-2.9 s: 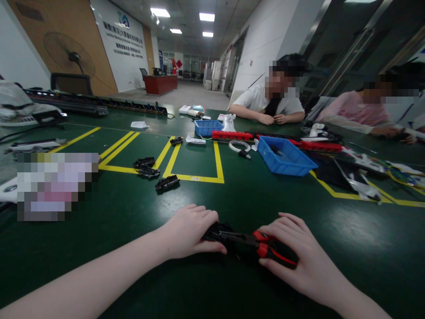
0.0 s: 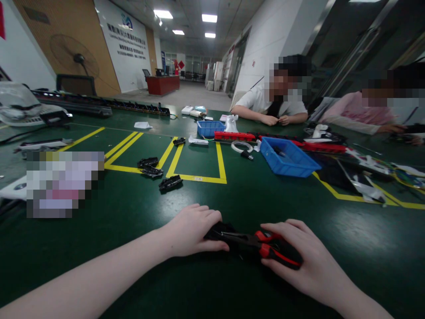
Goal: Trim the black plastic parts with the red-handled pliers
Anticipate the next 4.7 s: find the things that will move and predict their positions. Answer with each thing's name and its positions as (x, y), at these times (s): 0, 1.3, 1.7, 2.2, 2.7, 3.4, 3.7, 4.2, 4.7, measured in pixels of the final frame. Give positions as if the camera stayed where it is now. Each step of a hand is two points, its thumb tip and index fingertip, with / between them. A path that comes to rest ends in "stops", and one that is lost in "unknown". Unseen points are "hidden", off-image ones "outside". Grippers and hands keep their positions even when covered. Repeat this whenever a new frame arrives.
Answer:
right hand: (264, 254)/(261, 228) (274, 255)/(264, 228) (268, 257)/(262, 226) (269, 253)/(264, 228) (267, 252)/(261, 228) (263, 254)/(261, 233) (266, 255)/(263, 234) (265, 255)/(261, 233) (270, 257)/(263, 232)

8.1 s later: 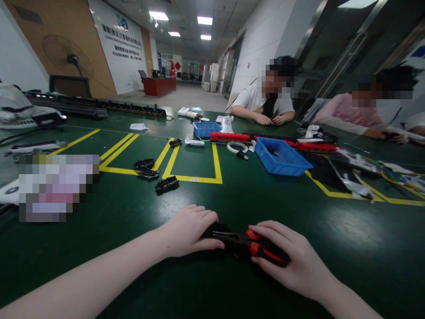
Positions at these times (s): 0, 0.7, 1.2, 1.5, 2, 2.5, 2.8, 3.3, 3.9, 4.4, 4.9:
right hand: (257, 252)/(249, 228) (258, 253)/(249, 229) (258, 254)/(249, 230) (261, 254)/(251, 230) (259, 252)/(250, 229) (258, 253)/(248, 229) (258, 253)/(250, 229) (259, 255)/(250, 230) (261, 255)/(252, 230) (258, 256)/(250, 232) (262, 248)/(256, 223)

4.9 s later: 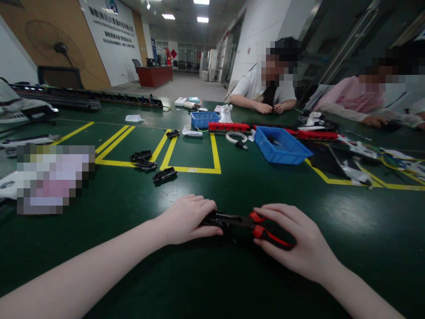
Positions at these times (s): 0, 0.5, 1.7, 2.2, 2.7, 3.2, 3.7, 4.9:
red-handled pliers: (256, 225) (253, 227) (253, 230) (250, 232) (252, 230) (252, 231) (254, 230) (259, 220)
left hand: (223, 231)/(211, 217) (223, 231)/(212, 217) (224, 232)/(212, 216) (223, 232)/(212, 216) (222, 233)/(212, 216) (223, 234)/(212, 217) (223, 234)/(213, 217) (216, 224)/(216, 217)
right hand: (260, 234)/(255, 210) (257, 236)/(252, 214) (258, 240)/(250, 222) (256, 241)/(248, 222) (257, 241)/(248, 224) (257, 241)/(249, 221) (262, 237)/(253, 214) (264, 227)/(258, 207)

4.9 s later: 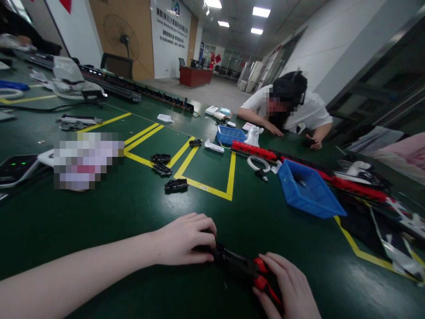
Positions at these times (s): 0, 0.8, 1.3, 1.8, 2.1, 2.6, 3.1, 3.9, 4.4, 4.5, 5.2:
red-handled pliers: (257, 273) (264, 279) (239, 231) (240, 235) (237, 236) (238, 237) (236, 238) (238, 235) stops
black plastic part: (212, 251) (216, 256) (210, 242) (210, 244) (209, 244) (208, 243) (209, 243) (206, 234) stops
left hand: (210, 259)/(212, 251) (212, 258)/(213, 250) (205, 244)/(209, 243) (206, 251)/(208, 246) (206, 251)/(207, 245) (204, 251)/(206, 246) (205, 251)/(206, 246) (203, 244)/(204, 235) (203, 246)/(205, 238) (204, 247)/(205, 238) (205, 244)/(209, 236)
right hand: (261, 284)/(260, 258) (275, 280)/(256, 261) (241, 229)/(242, 228) (243, 228)/(238, 227) (239, 229)/(235, 227) (241, 229)/(236, 227) (239, 231)/(235, 230) (240, 226)/(237, 227) stops

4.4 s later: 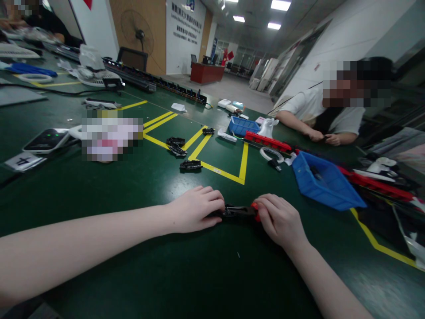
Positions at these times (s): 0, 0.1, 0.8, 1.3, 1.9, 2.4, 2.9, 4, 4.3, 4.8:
right hand: (258, 205)/(253, 206) (258, 205)/(252, 206) (259, 204)/(253, 205) (258, 205)/(253, 205) (255, 207)/(250, 209) (244, 210)/(250, 211) (237, 217)/(248, 213) (243, 216)/(250, 207) (255, 208)/(252, 206) (257, 208)/(254, 209)

